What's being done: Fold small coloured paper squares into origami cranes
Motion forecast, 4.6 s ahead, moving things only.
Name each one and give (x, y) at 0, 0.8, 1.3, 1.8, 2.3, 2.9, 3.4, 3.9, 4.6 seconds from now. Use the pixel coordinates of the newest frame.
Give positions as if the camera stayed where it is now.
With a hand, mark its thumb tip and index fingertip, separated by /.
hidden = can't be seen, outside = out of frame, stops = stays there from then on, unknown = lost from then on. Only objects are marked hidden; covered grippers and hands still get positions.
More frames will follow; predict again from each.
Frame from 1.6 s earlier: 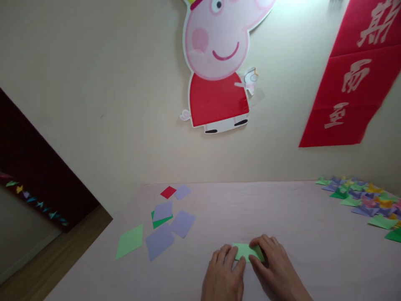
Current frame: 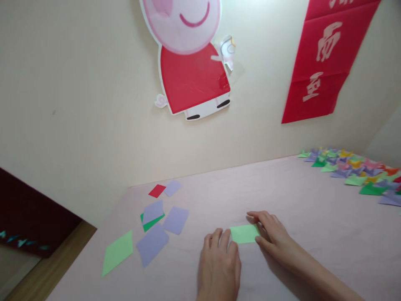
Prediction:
light green origami paper: (244, 234) (252, 240) (246, 246) (243, 239) (241, 233) stops
left hand: (232, 251)/(237, 248) (237, 241)/(248, 234) (232, 239)/(238, 245) (232, 245)/(240, 238) (252, 249)/(247, 240) (252, 253)/(246, 240) (250, 253)/(246, 240) (269, 271)/(244, 243) (261, 274)/(237, 249)
right hand: (261, 238)/(247, 218) (266, 237)/(257, 243) (261, 254)/(250, 259) (251, 238)/(250, 247) (241, 224)/(244, 230) (240, 222)/(243, 228) (241, 222)/(243, 228) (242, 232)/(236, 223) (253, 224)/(240, 213)

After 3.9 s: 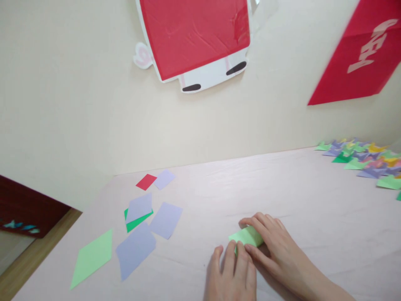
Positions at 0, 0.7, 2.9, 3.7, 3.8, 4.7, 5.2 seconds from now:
light green origami paper: (246, 239) (246, 241) (238, 210) (232, 204) (232, 202) (230, 208) (233, 211)
left hand: outside/(248, 255) (270, 298)/(239, 261) outside/(218, 242) (232, 212)/(230, 205) (231, 211)/(229, 207) (227, 205)/(224, 195) (227, 207)/(222, 194)
right hand: (247, 241)/(240, 229) (262, 232)/(245, 217) (247, 208)/(245, 207) (240, 206)/(237, 202) (240, 208)/(237, 205) (240, 211)/(239, 214) (242, 212)/(245, 219)

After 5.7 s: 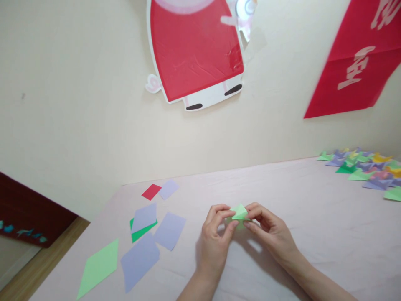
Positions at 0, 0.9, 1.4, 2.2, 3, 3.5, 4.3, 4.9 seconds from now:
light green origami paper: (239, 216) (238, 222) (238, 220) (238, 223) (237, 228) (235, 224) (243, 214) (241, 222)
left hand: (236, 221)/(237, 217) (235, 220)/(235, 223) (233, 218)/(232, 222) (233, 219)/(234, 223) (235, 219)/(234, 225) (232, 218)/(230, 218) (231, 220)/(234, 222) (235, 223)/(237, 232)
right hand: (245, 221)/(247, 224) (242, 217)/(243, 223) (245, 219)/(244, 215) (243, 219)/(245, 224) (243, 218)/(243, 228) (241, 221)/(244, 229) (246, 220)/(241, 214) (243, 219)/(245, 225)

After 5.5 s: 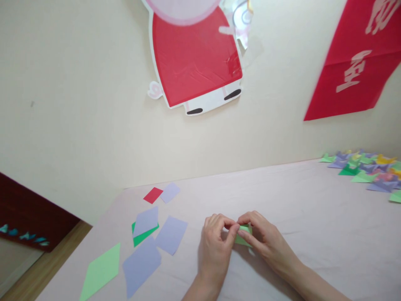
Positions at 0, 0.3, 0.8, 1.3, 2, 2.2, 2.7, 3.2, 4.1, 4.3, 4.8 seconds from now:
light green origami paper: (242, 234) (240, 228) (239, 224) (246, 228) (240, 229) (239, 230) (241, 233) stops
left hand: (236, 225)/(235, 231) (247, 231)/(241, 226) (245, 227)/(244, 233) (247, 229)/(250, 242) (235, 220)/(238, 237) (233, 219)/(237, 237) (235, 255)/(248, 244) (238, 259)/(242, 253) (236, 258)/(243, 252) (236, 258)/(246, 248) (237, 256)/(245, 253)
right hand: (239, 228)/(239, 229) (242, 223)/(244, 230) (244, 222)/(244, 227) (246, 218)/(250, 230) (241, 223)/(236, 218) (241, 223)/(237, 220) (245, 225)/(238, 223) (246, 233)/(248, 240) (241, 228)/(243, 232) stops

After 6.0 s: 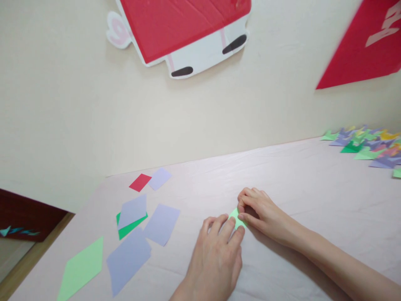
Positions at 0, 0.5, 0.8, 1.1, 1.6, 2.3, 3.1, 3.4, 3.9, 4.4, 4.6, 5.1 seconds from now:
left hand: (238, 246)/(247, 231) (237, 247)/(246, 236) (236, 247)/(246, 237) (236, 253)/(247, 231) (236, 248)/(243, 227) (236, 230)/(236, 229) (231, 221)/(234, 227) (227, 222)/(231, 227) (224, 220)/(230, 223) stops
right hand: (240, 212)/(242, 217) (245, 215)/(239, 209) (246, 208)/(239, 207) (241, 211)/(237, 205) (250, 227)/(241, 222) (245, 223)/(240, 226) (240, 217)/(241, 224) (241, 215)/(241, 222) (242, 215)/(243, 221) (245, 214)/(241, 221) (248, 215)/(241, 220) (247, 217)/(240, 221)

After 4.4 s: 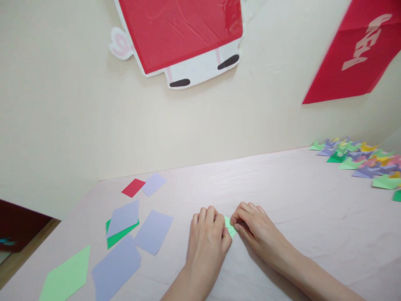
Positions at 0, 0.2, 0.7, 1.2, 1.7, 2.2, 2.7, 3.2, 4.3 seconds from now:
left hand: (218, 227)/(224, 228) (218, 228)/(223, 230) (219, 228)/(224, 228) (221, 227)/(226, 229) (214, 233)/(225, 229) (214, 235)/(225, 230) (218, 236)/(227, 221) (216, 233)/(221, 219) (222, 254)/(233, 243)
right hand: (237, 222)/(234, 229) (241, 223)/(234, 228) (239, 225)/(232, 229) (230, 227)/(229, 229) (242, 226)/(229, 229) (242, 227)/(230, 225) (243, 221)/(233, 224) (233, 228)/(234, 233) (238, 224)/(237, 232)

